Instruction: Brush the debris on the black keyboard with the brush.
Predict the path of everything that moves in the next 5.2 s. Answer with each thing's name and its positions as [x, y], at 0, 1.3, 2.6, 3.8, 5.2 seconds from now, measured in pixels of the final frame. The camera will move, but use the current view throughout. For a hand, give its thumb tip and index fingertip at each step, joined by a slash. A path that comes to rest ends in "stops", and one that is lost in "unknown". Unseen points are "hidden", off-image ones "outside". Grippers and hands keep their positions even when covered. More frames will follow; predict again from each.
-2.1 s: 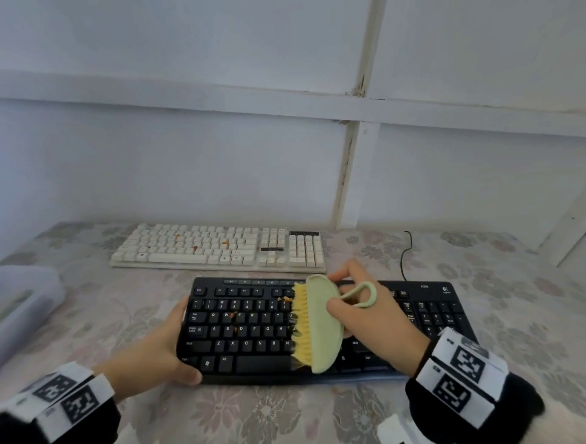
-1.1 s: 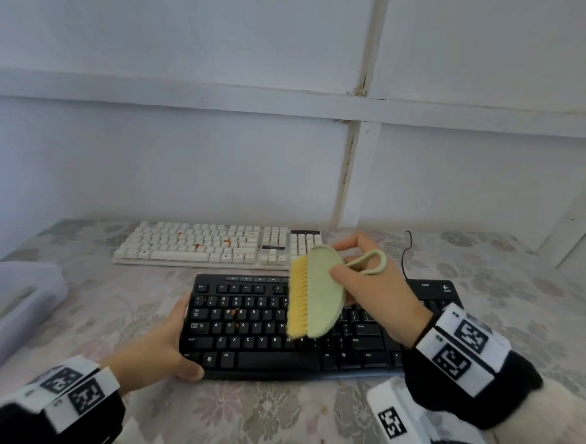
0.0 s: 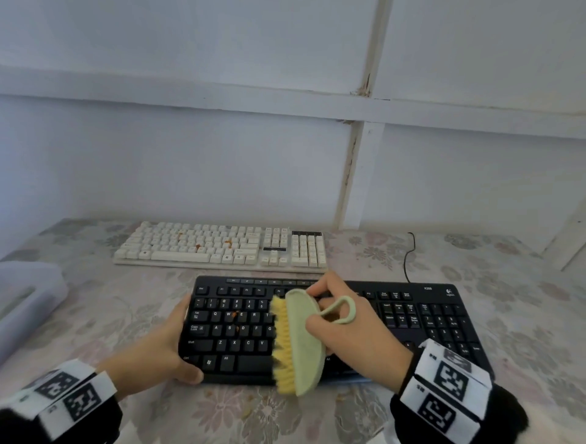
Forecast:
pale green brush with yellow bristles: [303, 340] [289, 343] [267, 340] [252, 320] [234, 335]
right hand: [309, 318]/[308, 304] [292, 314]/[293, 303] [270, 318]/[271, 301] [256, 305]/[259, 286] [237, 318]/[239, 298]

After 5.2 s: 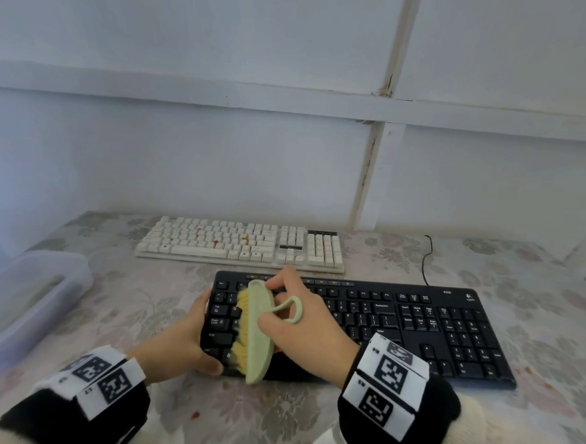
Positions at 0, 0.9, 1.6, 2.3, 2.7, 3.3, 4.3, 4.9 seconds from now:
pale green brush with yellow bristles: [257, 330] [251, 298] [281, 270] [278, 264] [278, 266] [288, 268] [367, 271] [250, 280]
right hand: [260, 313]/[262, 294] [257, 280]/[258, 261] [275, 261]/[276, 249] [279, 249]/[284, 261] [278, 250]/[279, 262] [290, 253]/[289, 263] [374, 259]/[377, 262] [248, 263]/[250, 271]

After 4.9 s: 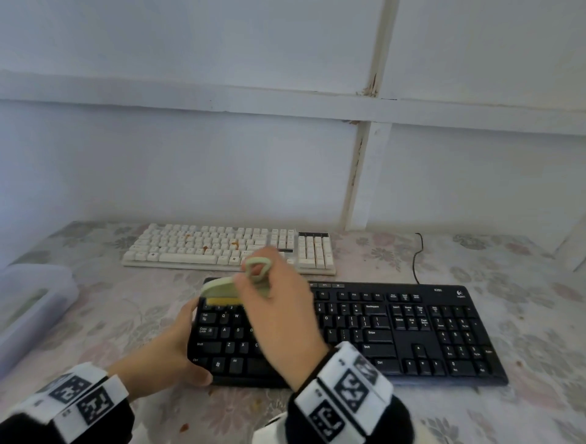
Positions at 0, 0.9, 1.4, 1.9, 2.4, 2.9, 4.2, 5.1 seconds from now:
pale green brush with yellow bristles: [233, 287] [240, 288] [316, 288] [354, 282] [393, 281] [428, 293] [229, 306] [272, 292]
right hand: [231, 270]/[232, 279] [243, 274]/[243, 280] [319, 275]/[323, 277] [362, 267]/[368, 270] [408, 268]/[415, 271] [437, 281]/[444, 283] [235, 291]/[231, 285] [281, 282]/[286, 286]

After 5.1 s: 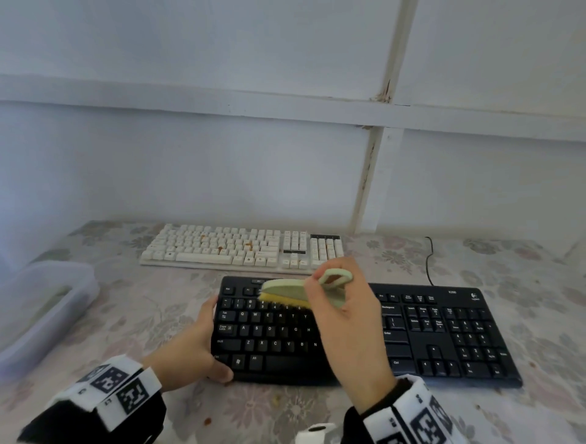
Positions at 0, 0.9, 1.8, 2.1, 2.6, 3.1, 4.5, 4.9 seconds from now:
pale green brush with yellow bristles: [298, 290] [360, 306] [349, 302] [376, 304] [413, 306] [454, 305] [369, 305] [241, 319]
right hand: [305, 281]/[311, 284] [362, 297]/[365, 292] [352, 298]/[357, 299] [384, 299]/[390, 303] [423, 298]/[429, 300] [467, 292]/[476, 295] [376, 301]/[385, 306] [239, 311]/[242, 305]

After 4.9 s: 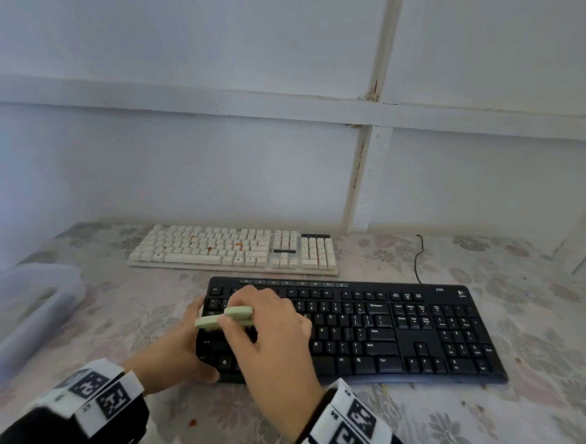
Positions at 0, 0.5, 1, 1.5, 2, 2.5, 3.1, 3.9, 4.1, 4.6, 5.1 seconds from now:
pale green brush with yellow bristles: [223, 320] [233, 318] [277, 319] [303, 318] [355, 321] [373, 315] [434, 317] [475, 321] [479, 321] [528, 327] [261, 325]
right hand: [221, 311]/[224, 306] [235, 310]/[239, 306] [278, 313]/[278, 306] [310, 315]/[306, 308] [357, 313]/[356, 310] [380, 310]/[386, 315] [439, 304]/[446, 309] [490, 311]/[497, 310] [496, 311]/[505, 313] [562, 308]/[560, 314] [261, 314]/[267, 312]

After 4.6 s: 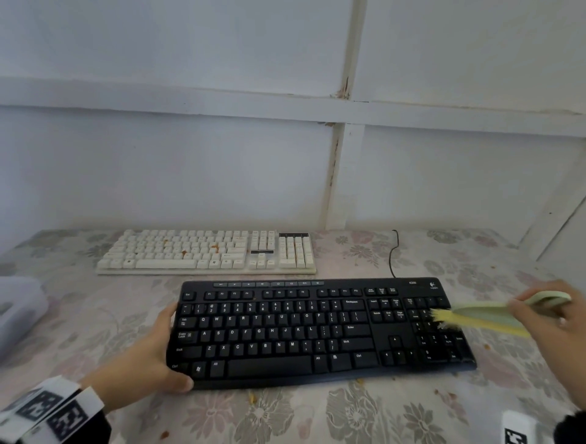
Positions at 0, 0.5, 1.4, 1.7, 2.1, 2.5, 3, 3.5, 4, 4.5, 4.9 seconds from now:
pale green brush with yellow bristles: [491, 315] [228, 330] [200, 340] [236, 339] [267, 338] [281, 333] [310, 331] [357, 332] [408, 328] [465, 327] [488, 323]
right hand: [519, 295]/[519, 300] [228, 319]/[235, 317] [200, 334]/[206, 323] [237, 328]/[243, 327] [271, 340]/[272, 332] [284, 332]/[282, 329] [316, 327]/[321, 329] [364, 330]/[370, 330] [414, 325]/[424, 329] [478, 322]/[486, 320] [528, 319]/[513, 311]

